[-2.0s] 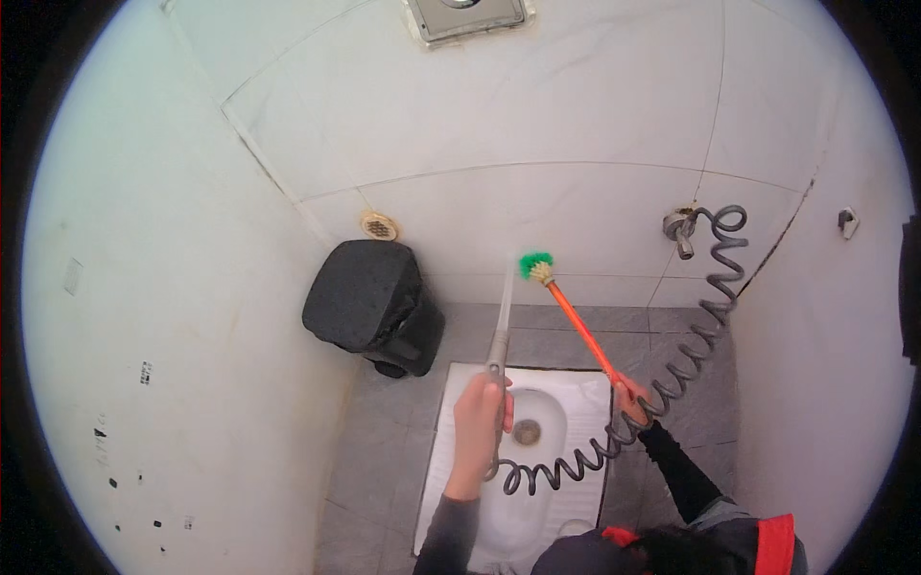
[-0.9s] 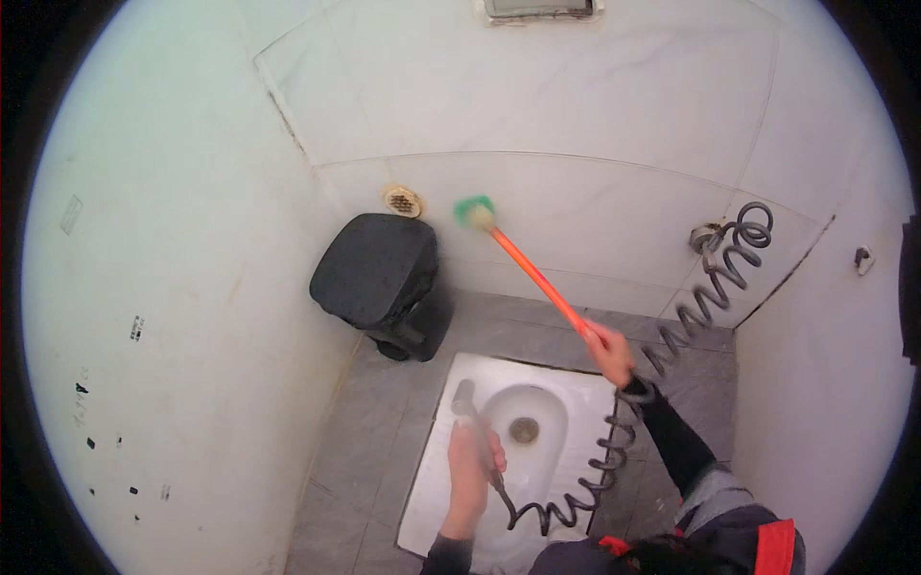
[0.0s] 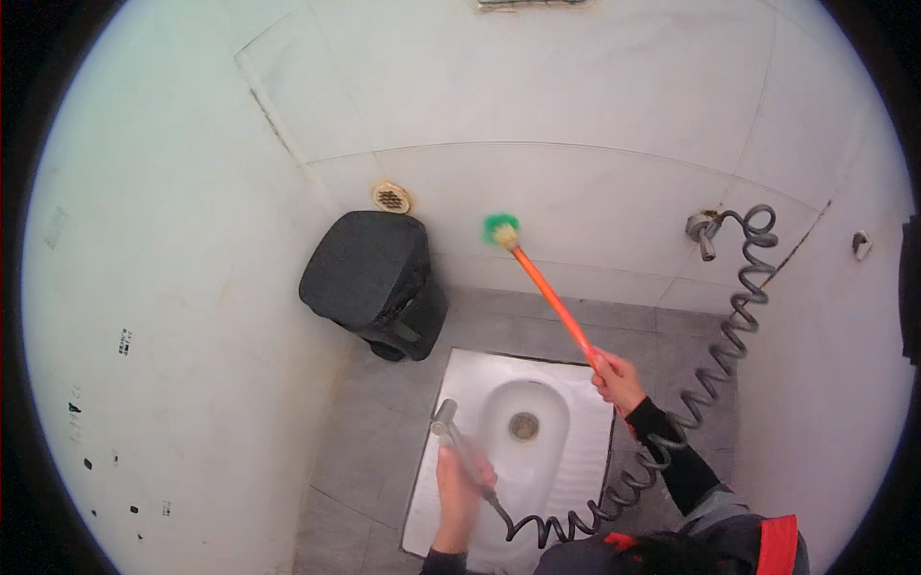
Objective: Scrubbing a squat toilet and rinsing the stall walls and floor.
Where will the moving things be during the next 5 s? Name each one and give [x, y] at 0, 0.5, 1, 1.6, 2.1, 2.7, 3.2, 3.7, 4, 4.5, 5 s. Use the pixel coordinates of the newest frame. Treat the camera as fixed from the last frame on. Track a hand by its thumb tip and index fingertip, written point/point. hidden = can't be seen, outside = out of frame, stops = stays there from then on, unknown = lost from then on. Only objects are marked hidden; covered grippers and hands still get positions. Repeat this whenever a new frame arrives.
toilet brush with orange handle and green bristles: [554, 299] [527, 286] [532, 274] [553, 276] [545, 254] [500, 257] [495, 269] [480, 253] [614, 314] [609, 321] [604, 320]
metal hand sprayer with coiled hose: [462, 451] [465, 455] [472, 450] [475, 442] [474, 444] [469, 449] [473, 447] [468, 448] [508, 441] [570, 407] [598, 396]
left hand: [439, 448]/[472, 447] [445, 454]/[478, 451] [448, 448]/[484, 445] [453, 440]/[487, 438] [453, 442]/[486, 438] [448, 446]/[482, 441] [453, 444]/[488, 441] [450, 452]/[483, 447] [486, 440]/[516, 435] [573, 403]/[585, 402] [598, 404]/[607, 407]
right hand: [600, 360]/[590, 354] [570, 339]/[555, 332] [572, 329]/[553, 321] [599, 335]/[591, 331] [597, 306]/[594, 294] [548, 297]/[547, 290] [535, 308]/[529, 303] [519, 295]/[509, 290] [647, 364]/[637, 355] [649, 368]/[649, 356] [634, 354]/[632, 346]

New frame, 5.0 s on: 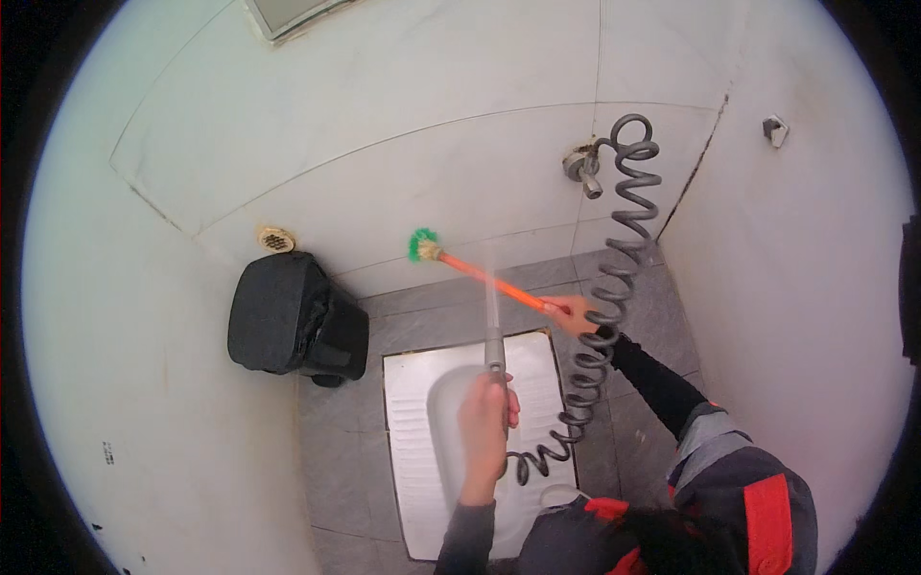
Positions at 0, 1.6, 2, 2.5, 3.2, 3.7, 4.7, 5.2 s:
toilet brush with orange handle and green bristles: [507, 289] [600, 306] [484, 317] [648, 342] [687, 249] [676, 260] [652, 366] [658, 323]
metal hand sprayer with coiled hose: [497, 377] [474, 416] [447, 426] [427, 455] [536, 439] [582, 423] [645, 407] [629, 414]
left hand: [497, 385]/[512, 384] [474, 419]/[489, 421] [441, 431]/[457, 427] [411, 453]/[437, 448] [548, 451]/[542, 432] [585, 443]/[577, 424] [647, 417]/[641, 405] [632, 423]/[626, 413]
right hand: [548, 313]/[544, 305] [620, 330]/[620, 334] [501, 331]/[500, 324] [654, 360]/[652, 364] [684, 288]/[672, 300] [672, 289]/[655, 311] [653, 398]/[648, 394] [660, 341]/[662, 332]

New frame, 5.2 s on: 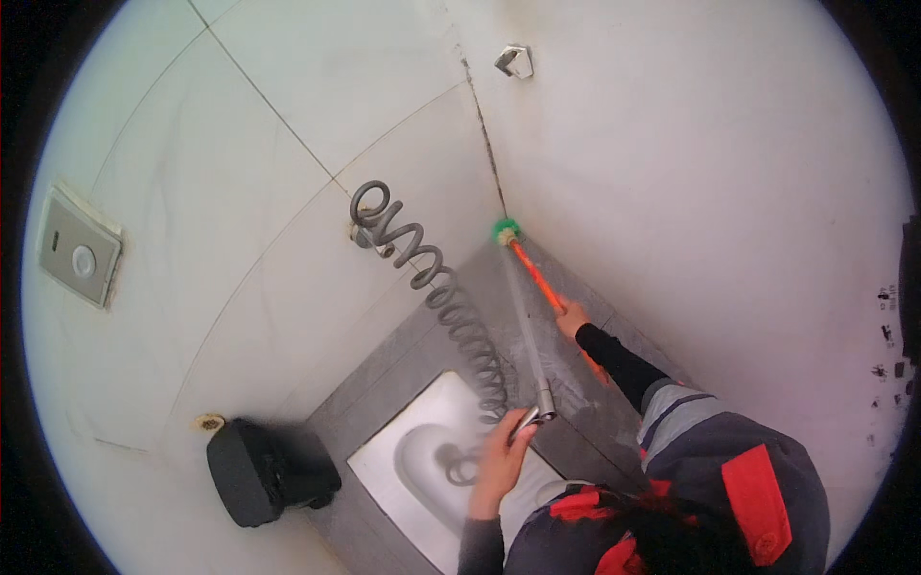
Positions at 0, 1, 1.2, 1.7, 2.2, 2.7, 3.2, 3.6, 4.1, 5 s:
toilet brush with orange handle and green bristles: [550, 295] [595, 322] [567, 392] [581, 413] [552, 401] [509, 372] [496, 382] [441, 409] [398, 434] [530, 446]
metal hand sprayer with coiled hose: [530, 418] [499, 507] [500, 512] [501, 510] [472, 505] [450, 479] [445, 506] [393, 537] [398, 542] [434, 539]
left hand: [535, 427]/[530, 418] [509, 513]/[501, 504] [509, 517]/[500, 505] [506, 515]/[500, 505] [480, 509]/[477, 501] [453, 481]/[449, 477] [447, 514]/[447, 506] [382, 535]/[397, 529] [380, 542]/[397, 537] [412, 536]/[432, 536]
right hand: [559, 310]/[560, 300] [609, 346]/[607, 338] [606, 411]/[602, 401] [629, 435]/[622, 419] [596, 419]/[591, 412] [532, 387]/[530, 382] [516, 392]/[519, 394] [458, 416]/[460, 413] [414, 432]/[421, 436] [567, 466]/[567, 469]

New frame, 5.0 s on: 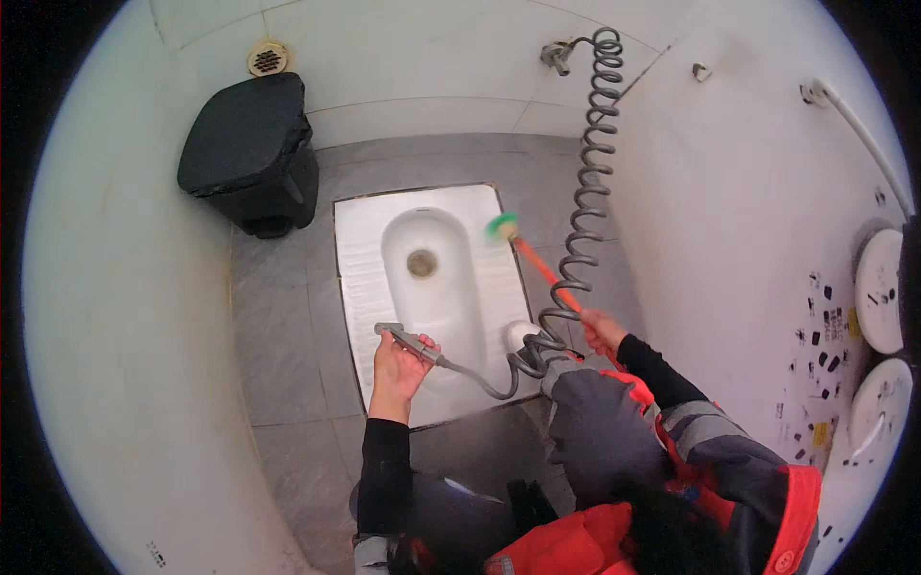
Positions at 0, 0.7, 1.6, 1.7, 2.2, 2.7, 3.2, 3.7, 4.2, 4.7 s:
toilet brush with orange handle and green bristles: [555, 285] [526, 307] [529, 260] [523, 295] [545, 250] [600, 278] [610, 335] [574, 354] [601, 342] [616, 333]
metal hand sprayer with coiled hose: [412, 344] [435, 347] [420, 331] [409, 336] [417, 324] [400, 331] [425, 342] [431, 340] [442, 341] [439, 340]
left hand: [384, 331]/[413, 337] [411, 332]/[433, 334] [396, 317]/[421, 321] [388, 323]/[412, 328] [394, 312]/[419, 315] [375, 319]/[402, 323] [395, 327]/[427, 330] [407, 328]/[436, 332] [418, 327]/[445, 332] [420, 324]/[442, 331]
right hand: [583, 315]/[574, 322] [562, 321]/[557, 318] [558, 287]/[564, 272] [554, 308]/[554, 294] [587, 272]/[579, 262] [613, 301]/[608, 305] [627, 352]/[621, 350] [603, 384]/[597, 375] [617, 367]/[611, 361] [632, 359]/[624, 359]

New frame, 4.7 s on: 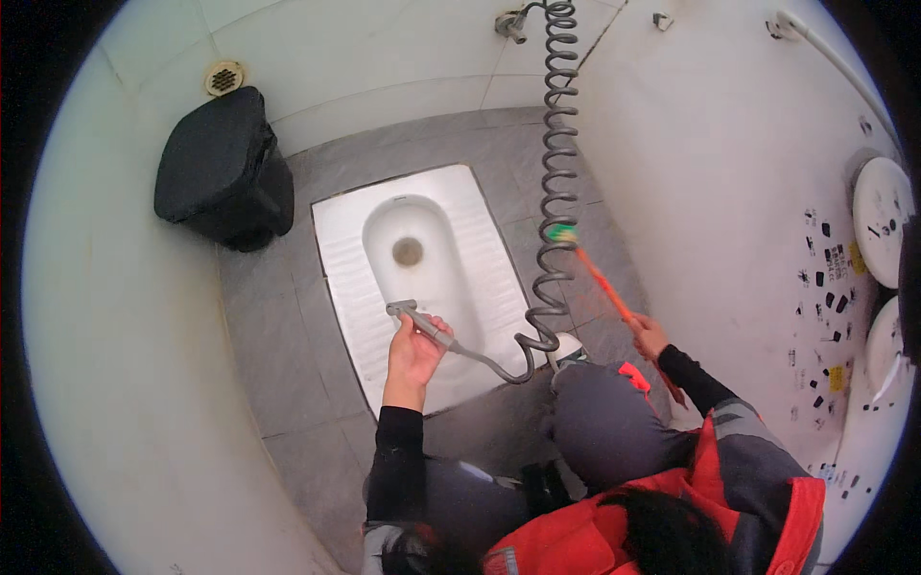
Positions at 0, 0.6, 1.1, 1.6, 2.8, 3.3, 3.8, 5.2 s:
toilet brush with orange handle and green bristles: [610, 296] [538, 295] [635, 177] [337, 312] [333, 453] [427, 453] [407, 452] [375, 477]
metal hand sprayer with coiled hose: [424, 326] [411, 318] [391, 327] [388, 353] [510, 435] [530, 422] [553, 436] [564, 429]
left hand: [403, 313]/[426, 317] [384, 309]/[411, 308] [367, 331]/[381, 320] [361, 364]/[375, 352] [507, 453]/[492, 438] [531, 452]/[506, 422] [558, 459]/[535, 438] [572, 452]/[548, 433]
right hand: [630, 322]/[623, 322] [582, 321]/[578, 319] [662, 235]/[645, 224] [366, 269]/[350, 272] [336, 421]/[326, 422] [419, 414]/[415, 431] [398, 410]/[388, 433] [385, 452]/[367, 465]

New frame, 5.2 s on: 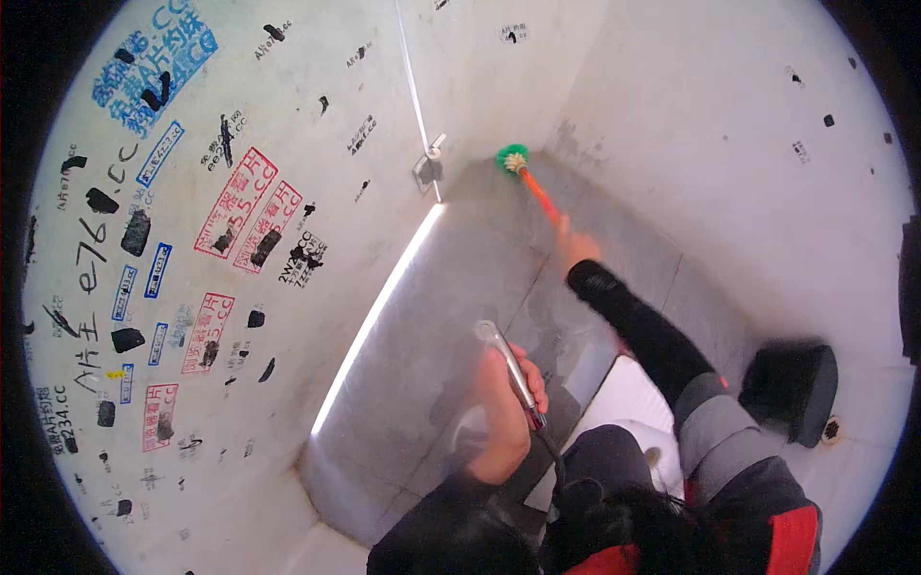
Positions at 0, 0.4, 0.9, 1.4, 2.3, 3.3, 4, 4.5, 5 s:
toilet brush with orange handle and green bristles: [554, 216] [564, 214] [546, 221] [523, 245] [518, 239] [513, 277] [533, 282] [614, 287] [500, 275]
metal hand sprayer with coiled hose: [511, 369] [518, 377] [519, 374] [519, 374] [531, 354] [533, 340] [538, 336] [536, 336] [521, 348]
left hand: [484, 352]/[521, 355] [492, 360]/[528, 365] [495, 360]/[531, 364] [498, 362]/[535, 366] [498, 329]/[539, 333] [529, 332]/[546, 337] [535, 329]/[549, 333] [530, 323]/[547, 328] [503, 326]/[531, 334]
right hand: [562, 242]/[565, 222] [561, 249]/[563, 229] [551, 259]/[554, 239] [546, 278]/[544, 253] [536, 267]/[534, 244] [529, 303]/[530, 281] [555, 313]/[554, 291] [640, 336]/[642, 310] [514, 303]/[515, 289]

